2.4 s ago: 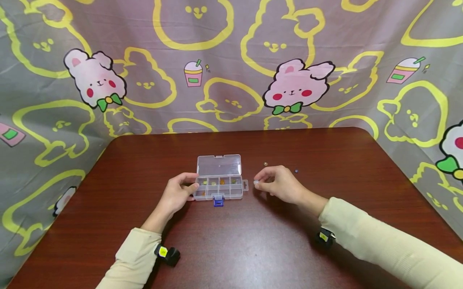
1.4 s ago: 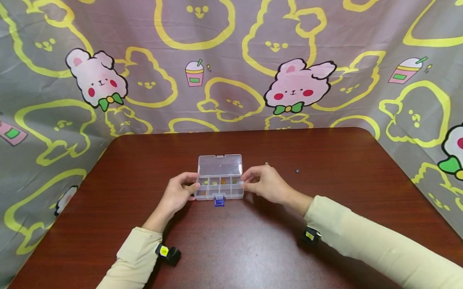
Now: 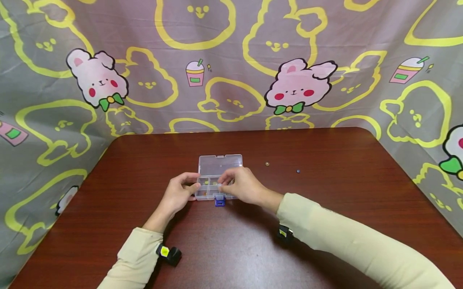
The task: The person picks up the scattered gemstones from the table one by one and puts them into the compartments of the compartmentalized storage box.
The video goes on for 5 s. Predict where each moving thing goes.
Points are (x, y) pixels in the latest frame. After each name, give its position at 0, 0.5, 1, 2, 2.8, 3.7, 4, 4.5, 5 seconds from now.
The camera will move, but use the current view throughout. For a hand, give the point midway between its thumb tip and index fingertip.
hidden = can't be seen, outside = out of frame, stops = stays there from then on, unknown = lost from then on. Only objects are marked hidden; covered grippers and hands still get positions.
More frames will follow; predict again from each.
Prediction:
right hand: (218, 188) (215, 188) (214, 189) (221, 187) (248, 183) (285, 183) (294, 180) (299, 175) (299, 172)

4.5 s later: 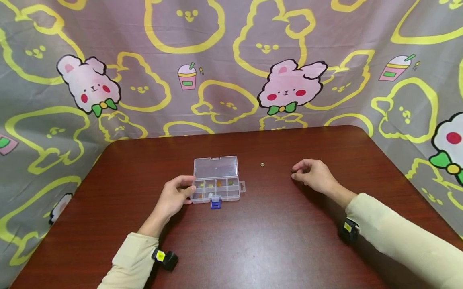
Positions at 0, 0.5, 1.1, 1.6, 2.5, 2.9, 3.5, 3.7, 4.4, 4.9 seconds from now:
small blue gemstone: (292, 170) (292, 170) (292, 170) (293, 170) (293, 171) (293, 171) (293, 172) (294, 173) (295, 177) (288, 182)
right hand: (293, 174) (293, 172) (293, 172) (293, 173) (294, 173) (294, 173) (295, 174) (295, 175) (296, 180) (289, 185)

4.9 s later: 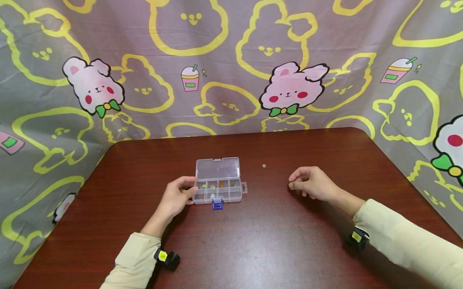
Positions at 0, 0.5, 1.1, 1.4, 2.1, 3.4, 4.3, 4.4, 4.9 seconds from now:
small blue gemstone: (289, 183) (280, 185) (266, 184) (259, 184) (245, 185) (226, 186) (222, 188) (222, 188) hidden
right hand: (291, 186) (281, 188) (267, 187) (260, 187) (246, 187) (226, 189) (221, 190) stops

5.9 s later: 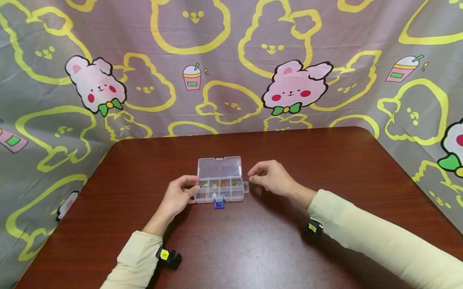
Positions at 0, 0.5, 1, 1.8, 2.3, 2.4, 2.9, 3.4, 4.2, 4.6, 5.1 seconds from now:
right hand: (249, 179) (261, 180) (267, 172) (266, 166) stops

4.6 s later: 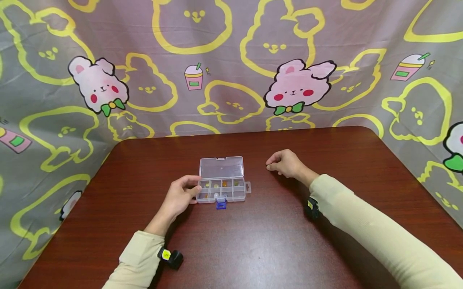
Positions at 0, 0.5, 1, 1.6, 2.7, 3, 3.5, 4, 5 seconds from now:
small pale gold gemstone: (267, 165) (267, 166) (267, 167) (268, 168) (271, 169) (272, 172) (268, 176) (262, 181) (245, 187)
right hand: (267, 167) (267, 168) (268, 169) (268, 170) (272, 172) (272, 174) (269, 179) (263, 184) (244, 191)

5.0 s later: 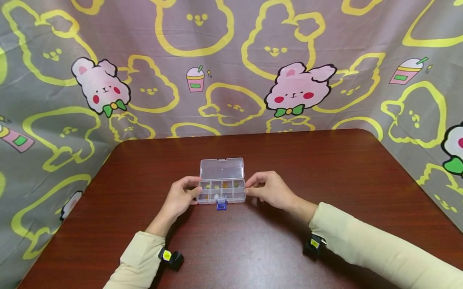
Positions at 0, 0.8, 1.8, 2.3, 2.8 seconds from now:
right hand: (245, 192) (238, 192) (240, 191) (256, 191) (291, 193)

